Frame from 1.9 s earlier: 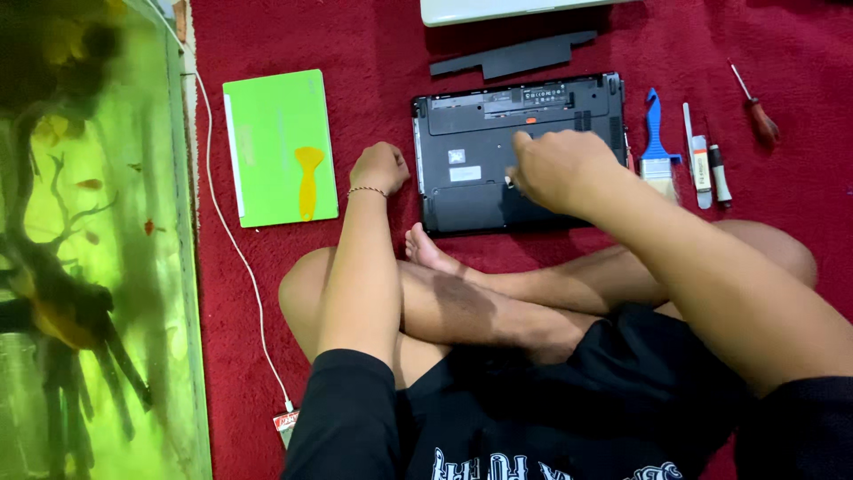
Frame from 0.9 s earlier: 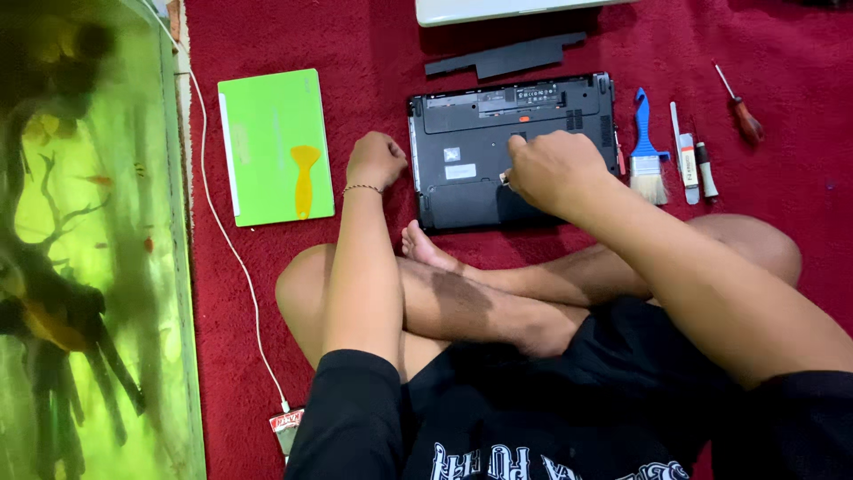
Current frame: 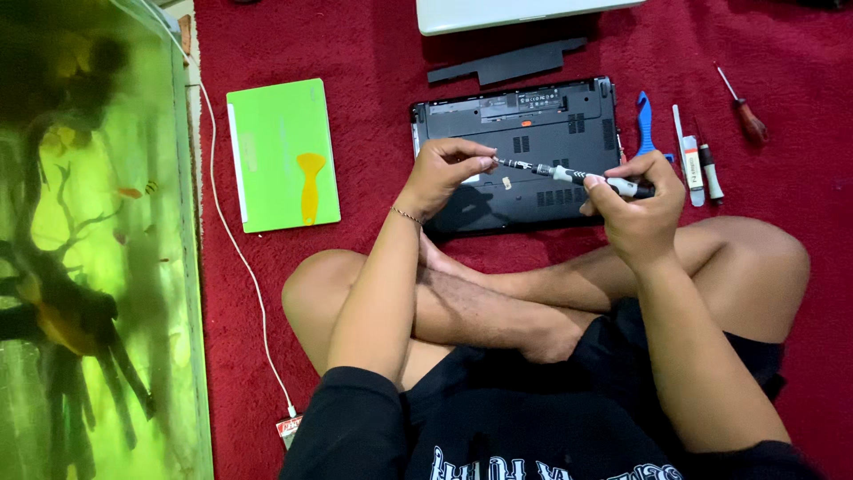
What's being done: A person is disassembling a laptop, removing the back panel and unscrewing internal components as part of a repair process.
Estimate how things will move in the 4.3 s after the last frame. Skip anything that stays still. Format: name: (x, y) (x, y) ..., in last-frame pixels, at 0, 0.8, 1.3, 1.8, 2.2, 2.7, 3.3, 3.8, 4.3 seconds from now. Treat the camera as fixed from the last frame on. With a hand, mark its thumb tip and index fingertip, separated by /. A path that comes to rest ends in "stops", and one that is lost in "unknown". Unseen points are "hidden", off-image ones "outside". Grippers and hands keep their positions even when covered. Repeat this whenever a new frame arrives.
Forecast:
black and silver precision screwdriver: (573, 176) (575, 178) (617, 165) (602, 171) (599, 169) (594, 168) (589, 172) (561, 157) (559, 153)
left hand: (491, 163)/(492, 150) (499, 174)/(499, 155) (536, 222)/(552, 173) (537, 228)/(550, 182) (539, 227)/(552, 181) (545, 223)/(552, 173) (551, 191)/(557, 175) (566, 155)/(570, 105) (583, 160)/(573, 98)
right hand: (590, 175)/(608, 173) (588, 181)/(608, 175) (628, 164)/(648, 158) (611, 174)/(626, 161) (609, 171)/(622, 157) (589, 178)/(610, 158) (593, 171)/(614, 156) (574, 151)/(592, 139) (569, 160)/(588, 141)

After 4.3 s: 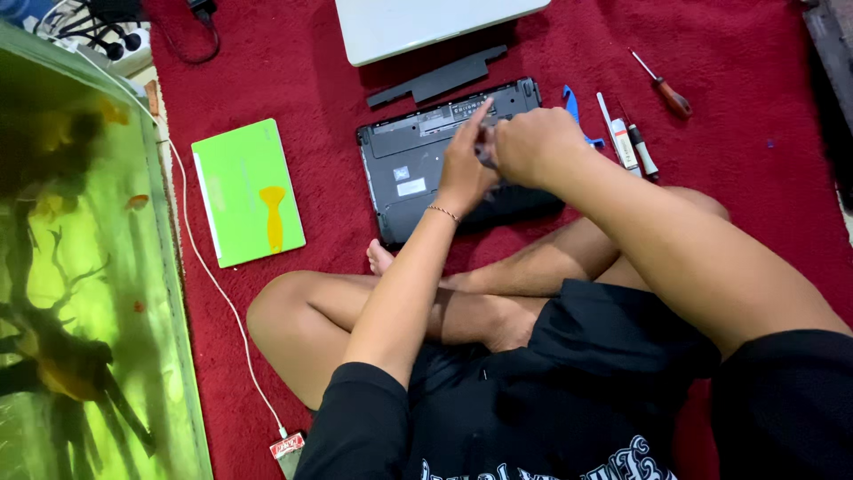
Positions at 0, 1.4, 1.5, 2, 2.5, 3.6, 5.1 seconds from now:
black and silver precision screwdriver: (488, 152) (494, 159) (492, 161) (489, 157) (508, 166) (512, 196) (485, 185)
left hand: (510, 155)/(488, 101) (513, 162)/(496, 109) (526, 171)/(502, 111) (517, 168)/(506, 119) (403, 164)/(405, 144) (372, 200)/(375, 193) (412, 175)/(411, 178)
right hand: (498, 157)/(514, 137) (498, 158)/(509, 124) (504, 151)/(506, 113) (501, 156)/(500, 115) (512, 165)/(517, 151) (522, 197)/(533, 190) (496, 187)/(506, 178)

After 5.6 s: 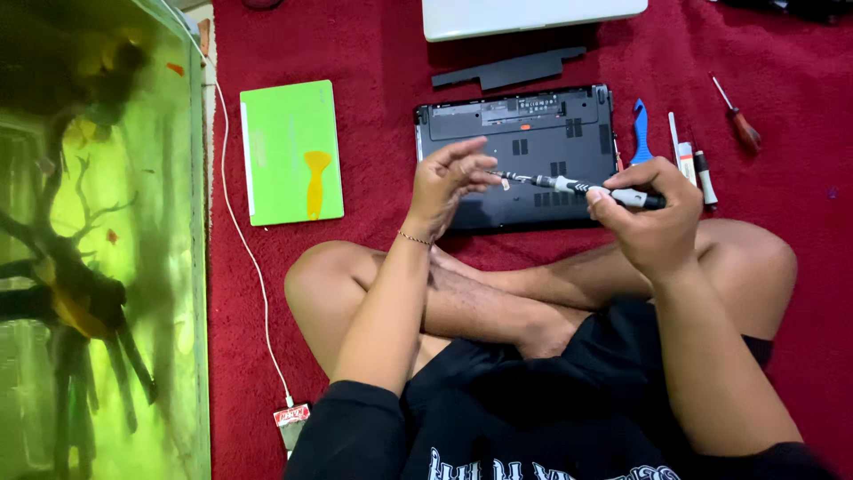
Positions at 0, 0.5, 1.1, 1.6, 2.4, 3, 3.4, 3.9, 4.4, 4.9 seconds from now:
black and silver precision screwdriver: (576, 187) (546, 223) (533, 218) (510, 213) (494, 212) (497, 219) (500, 224) (501, 222) (505, 222) (514, 222)
left hand: (476, 157)/(484, 142) (490, 222)/(483, 197) (485, 219)/(483, 193) (495, 231)/(502, 165) (520, 239)/(517, 167) (471, 215)/(478, 165) (454, 201)/(416, 153) (459, 198)/(411, 162) (473, 202)/(413, 157) (476, 205)/(417, 155)
right hand: (591, 185)/(612, 187) (550, 224)/(558, 215) (531, 221)/(539, 214) (504, 212)/(526, 205) (510, 214)/(514, 197) (510, 213)/(517, 201) (505, 224)/(516, 203) (504, 225)/(511, 202) (510, 227)/(513, 201) (508, 213)/(506, 209)

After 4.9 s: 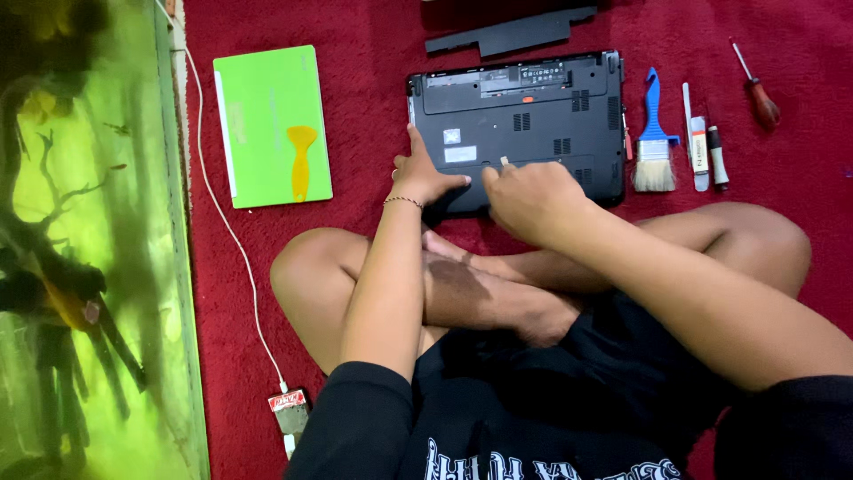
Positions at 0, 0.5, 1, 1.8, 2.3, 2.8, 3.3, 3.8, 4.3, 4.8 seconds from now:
black and silver precision screwdriver: (512, 202) (521, 201) (719, 87) (669, 110) stops
black laptop battery: (514, 33) (514, 33) (514, 33) (514, 33) (512, 30) (516, 46) (513, 69) (512, 79) (512, 79) (514, 87)
left hand: (471, 183)/(408, 128) (466, 180)/(403, 127) (457, 175)/(401, 134) (459, 157)/(428, 157) (434, 140)/(415, 133) (469, 125)/(442, 78) (457, 120)/(413, 76) (460, 121)/(424, 77) (458, 121)/(419, 73) (464, 125)/(431, 83)
right hand: (504, 193)/(503, 189) (519, 207)/(539, 197) (734, 81)/(734, 91) (501, 222)/(496, 159) (523, 91)/(519, 48) (505, 73)/(514, 39) (503, 109)/(496, 55) (507, 104)/(504, 67) (500, 98)/(497, 63) (500, 104)/(505, 76)

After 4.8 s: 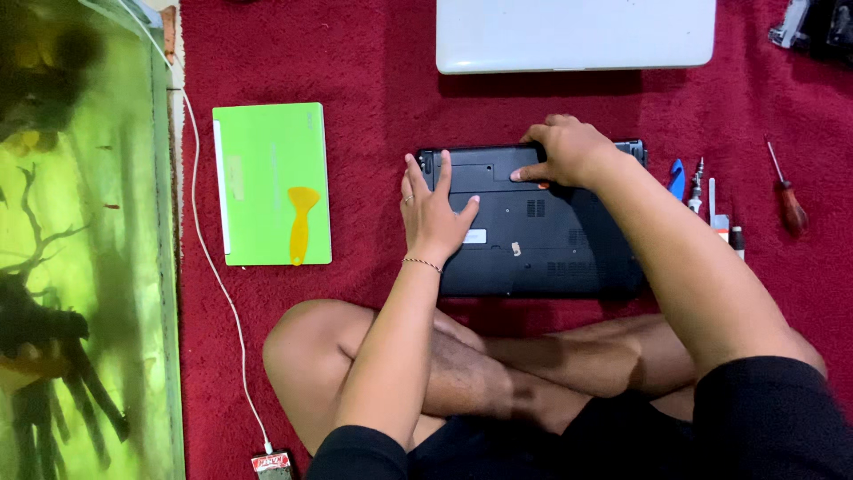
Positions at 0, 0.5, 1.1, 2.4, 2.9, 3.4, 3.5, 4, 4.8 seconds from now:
black and silver precision screwdriver: (696, 192) (696, 192) (696, 192) (696, 192) (696, 192) (696, 192) (696, 192) (741, 181) (585, 193)
left hand: (476, 203)/(445, 155) (477, 207)/(442, 161) (477, 206)/(447, 162) (449, 164)/(450, 136) (448, 164)/(444, 142) (501, 205)/(503, 165) (521, 215)/(521, 174) (503, 191)/(496, 146) (513, 186)/(511, 148)
right hand: (516, 178)/(523, 144) (512, 199)/(526, 160) (508, 219)/(526, 176) (543, 197)/(551, 153) (601, 217)/(651, 179) (720, 226)/(726, 212) (699, 226)/(702, 194) (679, 179)/(685, 176) (550, 185)/(562, 195)

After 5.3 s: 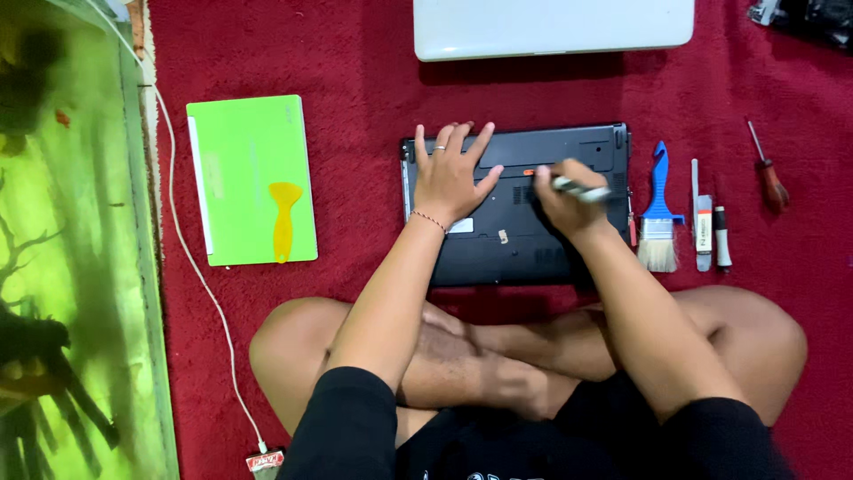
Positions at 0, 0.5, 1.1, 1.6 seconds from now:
black and silver precision screwdriver: (573, 188) (573, 169) (597, 167) (729, 168)
left hand: (496, 168)/(491, 127) (439, 150)/(439, 131) (474, 191)/(462, 144) (499, 235)/(488, 189)
right hand: (544, 168)/(552, 180) (547, 156)/(572, 143) (581, 145)/(596, 127) (720, 173)/(730, 169)

